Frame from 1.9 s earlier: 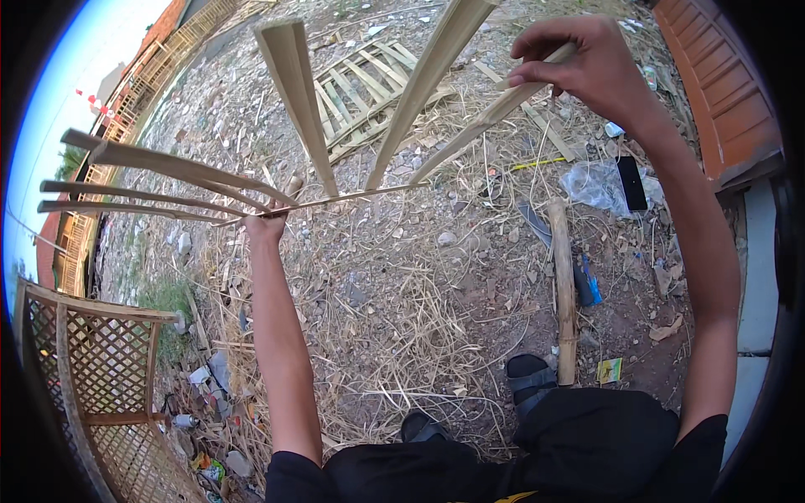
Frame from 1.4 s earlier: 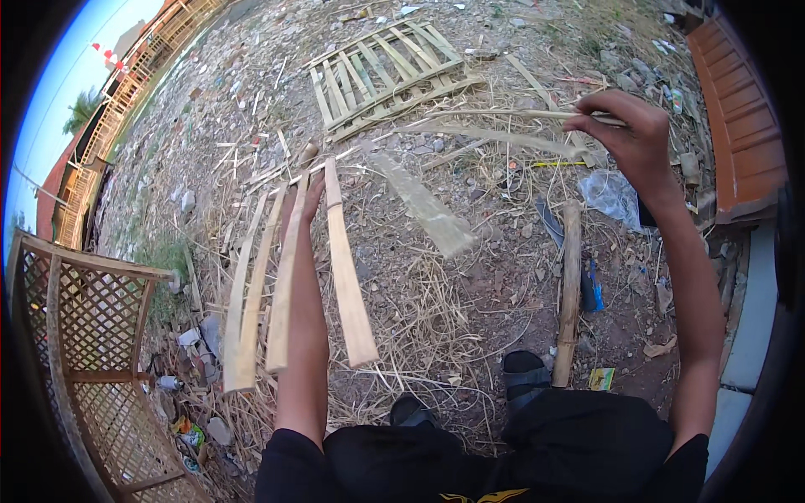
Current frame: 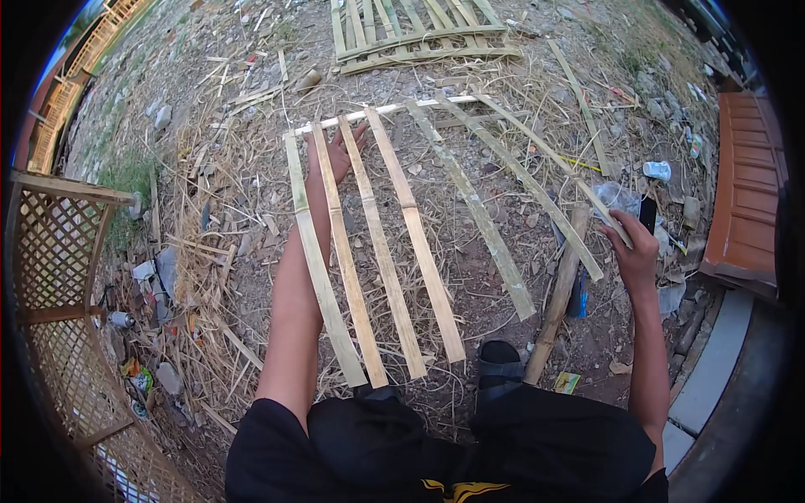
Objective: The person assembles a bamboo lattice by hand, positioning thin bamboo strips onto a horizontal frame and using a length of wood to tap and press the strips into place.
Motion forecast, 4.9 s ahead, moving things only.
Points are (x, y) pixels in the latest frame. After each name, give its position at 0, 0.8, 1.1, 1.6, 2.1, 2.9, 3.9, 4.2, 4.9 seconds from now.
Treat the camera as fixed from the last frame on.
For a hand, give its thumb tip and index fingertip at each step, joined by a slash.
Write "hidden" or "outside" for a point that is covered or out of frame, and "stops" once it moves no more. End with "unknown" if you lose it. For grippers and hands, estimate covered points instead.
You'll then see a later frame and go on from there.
seven-slat bamboo frame: (406, 207) (394, 199) (391, 98) (367, 8) (414, 93) (217, 47) (294, 6) (313, 13) (386, 141)
left hand: (299, 130)/(326, 125) (283, 112)/(314, 111) (245, 97)/(277, 92) (250, 100)/(258, 97) (271, 147)/(284, 153) (44, 190)/(57, 176) outside unknown
right hand: (605, 229)/(615, 212) (641, 177)/(649, 172) (664, 134)/(673, 142) (689, 126)/(698, 128) (597, 185)/(603, 176) (432, 244)/(437, 188) (385, 201)/(376, 144) (542, 101)/(512, 37) outside

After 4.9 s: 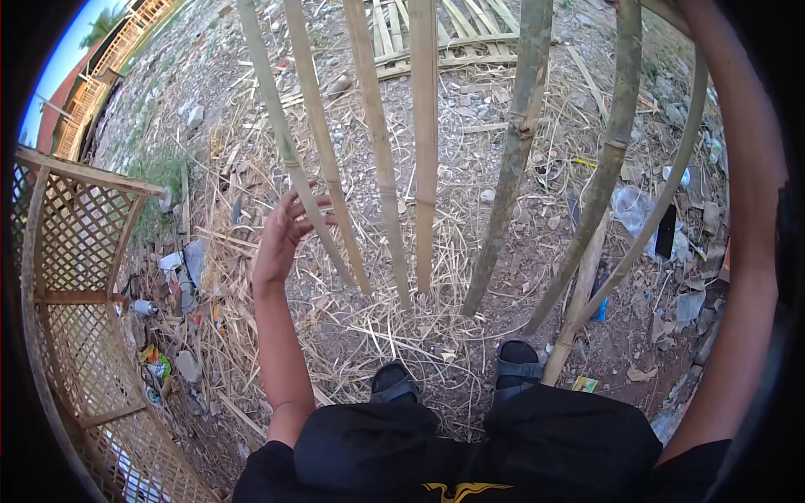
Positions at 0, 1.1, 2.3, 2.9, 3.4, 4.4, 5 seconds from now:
seven-slat bamboo frame: (425, 138) (409, 207) (441, 194) stops
left hand: (295, 200)/(309, 181) (342, 244)/(349, 240) (372, 229)/(372, 226) (415, 262)/(402, 243) (416, 273)/(410, 250) (431, 283)/(439, 260) (428, 283)/(429, 260)
right hand: outside (504, 131)/(503, 127) (541, 231)/(546, 238) (526, 257)/(538, 227) (470, 309)/(458, 289) (497, 320)/(490, 298) (581, 266)/(606, 248)

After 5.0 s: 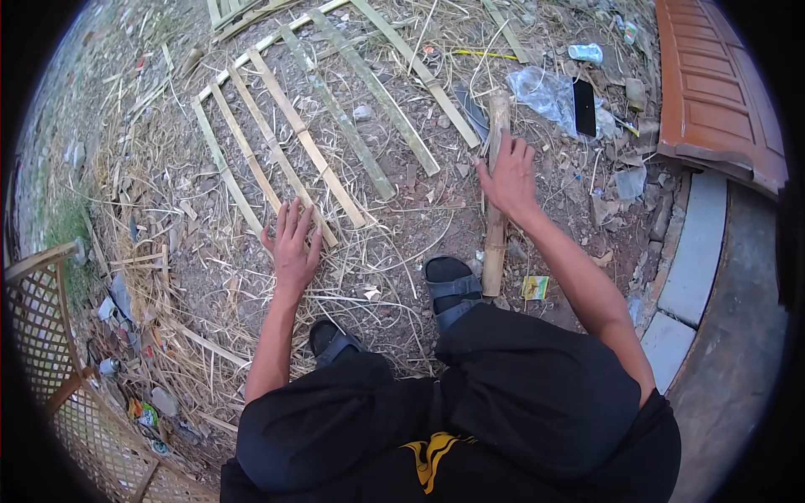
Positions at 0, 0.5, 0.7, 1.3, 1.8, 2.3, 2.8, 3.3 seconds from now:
thick bamboo pole: (497, 214) (511, 189) (557, 201) (601, 263) (589, 231) stops
flat bamboo strip: (498, 20) (498, 20) (498, 20) (498, 20) (495, 14) (509, 13) (556, 7) outside
left hand: (318, 232)/(311, 208) (362, 246)/(365, 230) (385, 275)/(386, 265) (383, 282)/(382, 274) (386, 285)/(386, 273) (376, 302)/(373, 290) (381, 286)/(381, 277) (278, 277)/(290, 259)
right hand: (478, 162)/(501, 136) (504, 171)/(520, 167) (550, 171)/(557, 166) (602, 239)/(622, 238) (527, 64)/(533, 59) (537, 61)/(540, 64) (625, 63)/(619, 70) (629, 33)/(614, 35)

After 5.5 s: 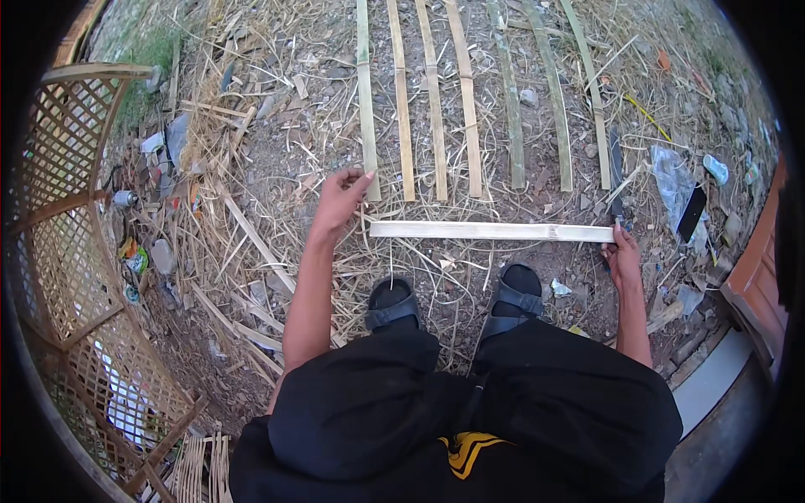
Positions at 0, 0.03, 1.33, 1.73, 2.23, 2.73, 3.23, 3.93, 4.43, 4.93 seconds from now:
flat bamboo strip: (496, 231) (495, 230) (491, 214) (486, 222) (490, 224) (499, 186) (495, 183) stops
left hand: (370, 174)/(369, 178) (369, 174)/(369, 179) (372, 189)/(373, 183) (374, 192)/(375, 189) (375, 207)/(372, 187) (367, 192)/(363, 185) (372, 196)/(366, 190) (362, 191)/(361, 185) (353, 190)/(357, 185) (367, 191)/(358, 182)
right hand: (616, 224)/(609, 227) (616, 223)/(609, 226) (608, 224)/(600, 228) (604, 227)/(596, 232) (604, 226)/(599, 231) (618, 183)/(612, 191) (607, 174)/(609, 177) (610, 179)/(605, 182) (614, 184)/(605, 182) (605, 183)/(600, 180)

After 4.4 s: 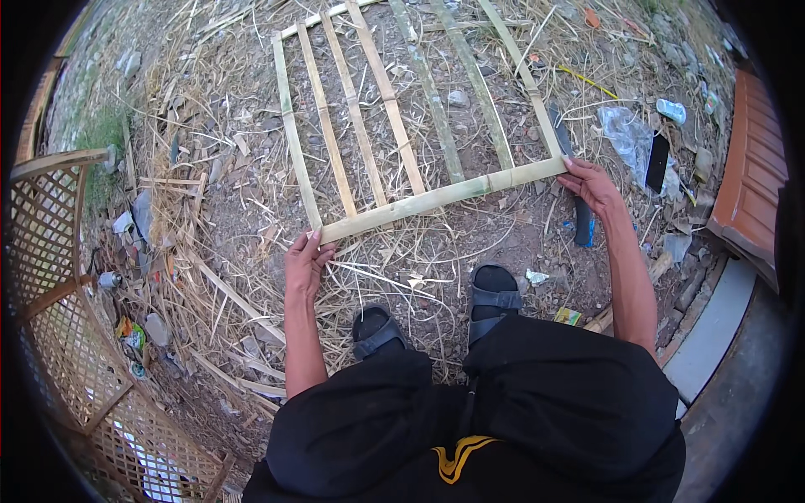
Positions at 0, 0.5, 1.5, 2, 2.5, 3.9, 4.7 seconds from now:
seven-slat bamboo frame: (387, 98) (390, 96) (381, 100) (390, 99) (390, 97) (362, 48) outside
flat bamboo strip: (445, 195) (445, 195) (441, 192) (441, 194) (444, 193) (395, 47) hidden
left hand: (314, 232)/(317, 225) (326, 230)/(318, 222) (326, 232)/(316, 223) (327, 231)/(319, 221) (329, 230)/(322, 220) (186, 163)/(174, 142) (84, 273)/(87, 254)
right hand: (568, 158)/(559, 158) (559, 160)/(554, 158) (556, 157)/(549, 153) (559, 157)/(553, 154) (559, 158)/(554, 154) (635, 52)/(635, 27) unknown

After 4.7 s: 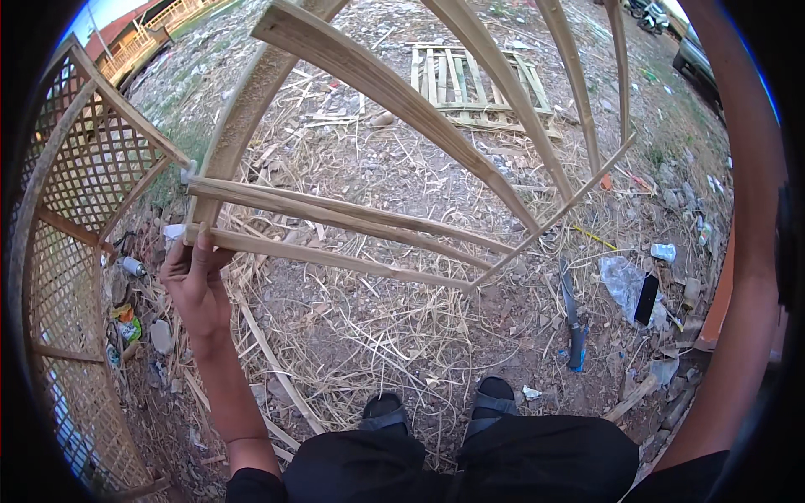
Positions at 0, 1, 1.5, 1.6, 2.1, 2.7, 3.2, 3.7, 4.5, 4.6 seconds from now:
seven-slat bamboo frame: (421, 119) (434, 267) (485, 254) (484, 253) (475, 226) (464, 234) (452, 234) stops
flat bamboo strip: (262, 82) (362, 264) (388, 303) (390, 310) (535, 339) (426, 308) (418, 305) stops
left hand: (196, 236)/(205, 225) (426, 376)/(431, 366) (491, 392)/(500, 389) (501, 402)/(508, 400) (504, 375)/(517, 379) (526, 339)/(536, 345) (489, 347)/(493, 348) (490, 298)/(480, 288) (487, 326)/(485, 297) (489, 338)/(490, 307)

